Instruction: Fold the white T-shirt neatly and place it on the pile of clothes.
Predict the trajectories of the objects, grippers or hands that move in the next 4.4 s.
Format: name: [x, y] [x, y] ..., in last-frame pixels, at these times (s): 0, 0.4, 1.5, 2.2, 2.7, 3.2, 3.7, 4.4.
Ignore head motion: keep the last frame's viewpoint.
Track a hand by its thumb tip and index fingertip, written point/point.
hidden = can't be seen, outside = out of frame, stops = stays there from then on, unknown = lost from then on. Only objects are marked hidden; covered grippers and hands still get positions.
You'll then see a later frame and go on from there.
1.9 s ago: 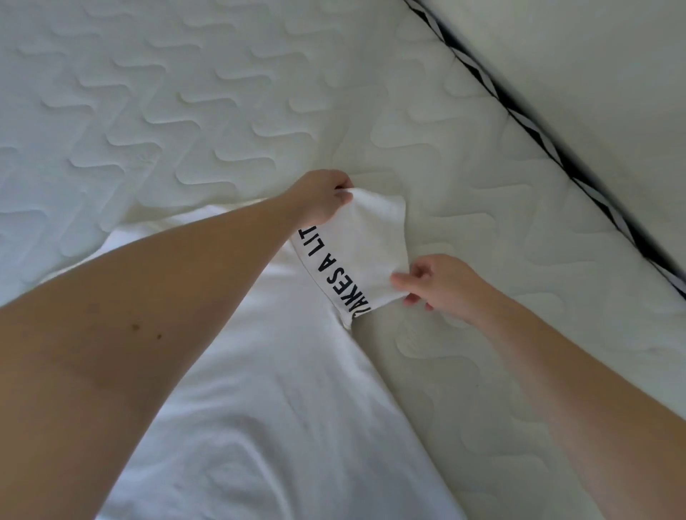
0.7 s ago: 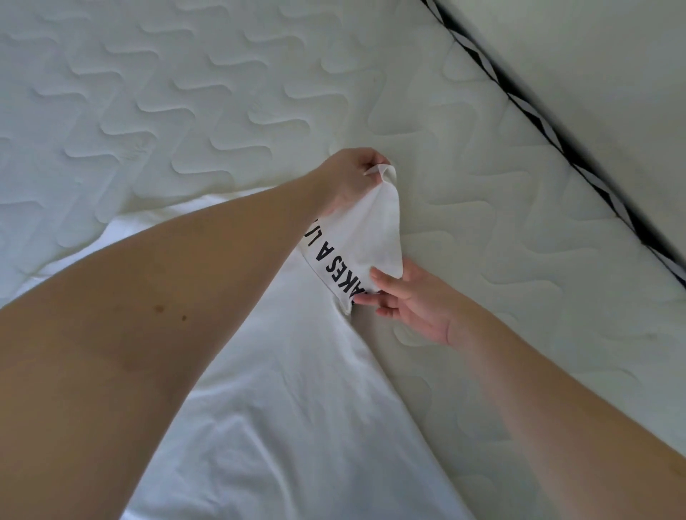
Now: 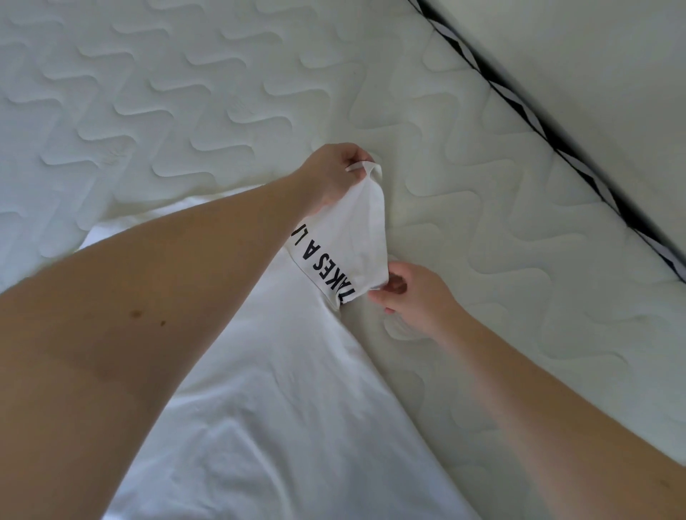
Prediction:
white T-shirt with black lettering: [241, 365] [240, 370] [279, 407] [226, 452] [151, 474] [150, 467] [160, 449] [163, 436]
left hand: [359, 167]/[370, 167] [364, 157]/[363, 161] [382, 190]/[374, 178] [342, 187]/[326, 210] [107, 320]/[89, 299] [114, 326]/[110, 313] [201, 233]/[181, 243] [185, 220]/[175, 199]
right hand: [372, 293]/[374, 283] [376, 290]/[385, 286] [376, 290]/[383, 289] [371, 287]/[373, 301] [154, 404]/[166, 404] [154, 430]/[168, 425] [246, 347]/[259, 318] [257, 338]/[267, 326]

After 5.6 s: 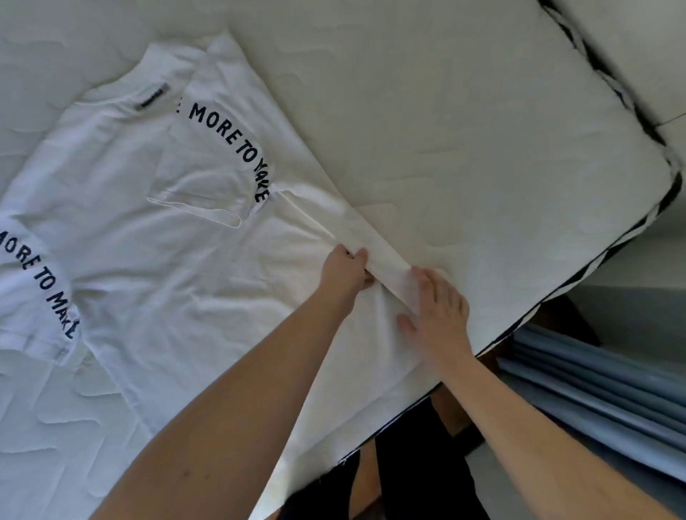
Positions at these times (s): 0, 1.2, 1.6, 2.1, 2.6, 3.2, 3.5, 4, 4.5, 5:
white T-shirt with black lettering: [220, 257] [242, 286] [243, 285] [235, 289] [215, 287] [220, 277] [221, 268] [215, 258] [194, 232] [210, 241]
left hand: [361, 251]/[363, 252] [398, 335]/[404, 352] [397, 344]/[397, 366] [368, 306]/[368, 320] [317, 290]/[320, 307] [183, 178]/[152, 171] [158, 158]/[158, 167] [174, 161]/[165, 164] [268, 180]/[271, 164] [220, 64]/[244, 40]
right hand: [401, 315]/[416, 270] [455, 347]/[440, 337] [453, 343]/[459, 344] [419, 322]/[420, 311] [378, 288]/[370, 276] [282, 224]/[274, 192] [293, 209]/[280, 197] [269, 191]/[263, 174] [282, 131]/[267, 147] [273, 171]/[279, 175]

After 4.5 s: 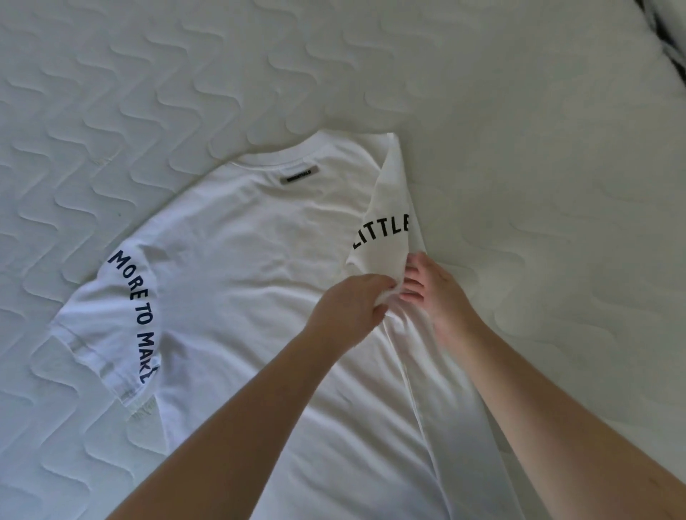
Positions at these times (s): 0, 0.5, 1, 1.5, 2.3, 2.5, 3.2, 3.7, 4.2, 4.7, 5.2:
white T-shirt with black lettering: [295, 327] [304, 343] [301, 331] [298, 328] [304, 339] [313, 347] [314, 353] [289, 350] [299, 347] [298, 370] [298, 370]
left hand: [386, 301]/[394, 282] [374, 164]/[404, 147] [385, 157]/[391, 155] [385, 152]/[389, 154] [400, 154]/[386, 139] [382, 222]/[363, 233] [360, 273]/[361, 275] [359, 311]/[351, 279] [369, 352]/[363, 312] [214, 375]/[201, 336] [108, 366]/[83, 331]
right hand: [417, 255]/[394, 261] [392, 287]/[398, 296] [407, 306]/[412, 326] [404, 305]/[419, 330] [425, 316]/[432, 341] [426, 316]/[430, 339] [428, 318]/[422, 337] [417, 308]/[413, 289] [403, 345]/[403, 305] [300, 355]/[296, 315] [206, 327]/[203, 287]

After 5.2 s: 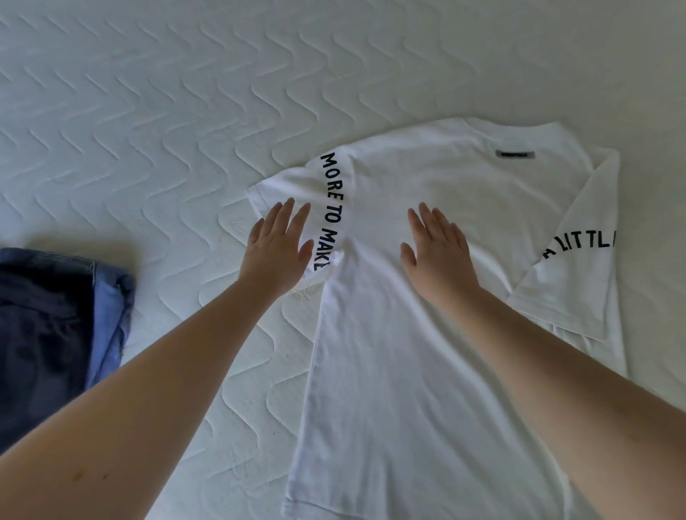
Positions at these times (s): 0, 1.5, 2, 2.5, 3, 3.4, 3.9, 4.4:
white T-shirt with black lettering: [429, 327] [453, 292] [469, 301] [462, 302] [467, 297] [476, 301] [479, 298] [482, 302]
left hand: [308, 239]/[301, 201] [417, 203]/[419, 198] [474, 191]/[472, 196] [394, 159]/[404, 142] [396, 134]/[397, 135] [412, 141]/[416, 137] [408, 133]/[407, 133] [413, 136]/[405, 120]
right hand: [408, 243]/[415, 209] [406, 135]/[391, 135] [449, 207]/[444, 210] [454, 236]/[458, 234] [481, 232]/[474, 234] [498, 237]/[493, 238] [495, 256]/[501, 261] [509, 245]/[508, 251]

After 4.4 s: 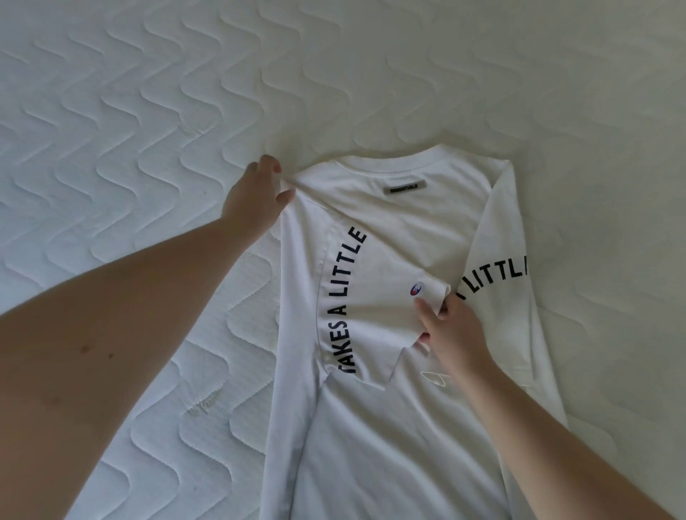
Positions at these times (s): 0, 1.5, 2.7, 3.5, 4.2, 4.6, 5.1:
white T-shirt with black lettering: [407, 359] [418, 445] [426, 455] [417, 404] [427, 405] [425, 379] [423, 373]
left hand: [290, 192]/[276, 175] outside outside [336, 510]/[337, 480] [386, 394]/[363, 389] [343, 337]/[349, 328] [313, 213]/[329, 199]
right hand: [417, 299]/[418, 303] outside outside [399, 431]/[398, 418] [409, 311]/[411, 313] [407, 278]/[417, 254] [426, 272]/[422, 254]

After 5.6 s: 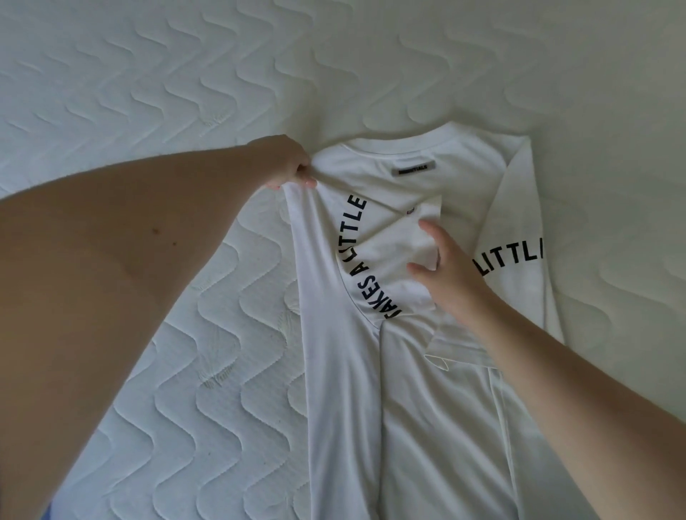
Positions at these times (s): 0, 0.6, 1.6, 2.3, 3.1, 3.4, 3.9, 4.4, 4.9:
white T-shirt with black lettering: [429, 343] [426, 343] [431, 367] [431, 408] [435, 417] [437, 419] [434, 428] [432, 430] [428, 395]
left hand: [313, 183]/[288, 180] [302, 175]/[299, 162] [329, 451]/[325, 442] outside outside outside/[308, 515] outside outside [346, 465]/[337, 426]
right hand: [409, 260]/[419, 219] [407, 261]/[439, 221] [360, 455]/[373, 462] outside outside outside outside outside [418, 427]/[421, 455]

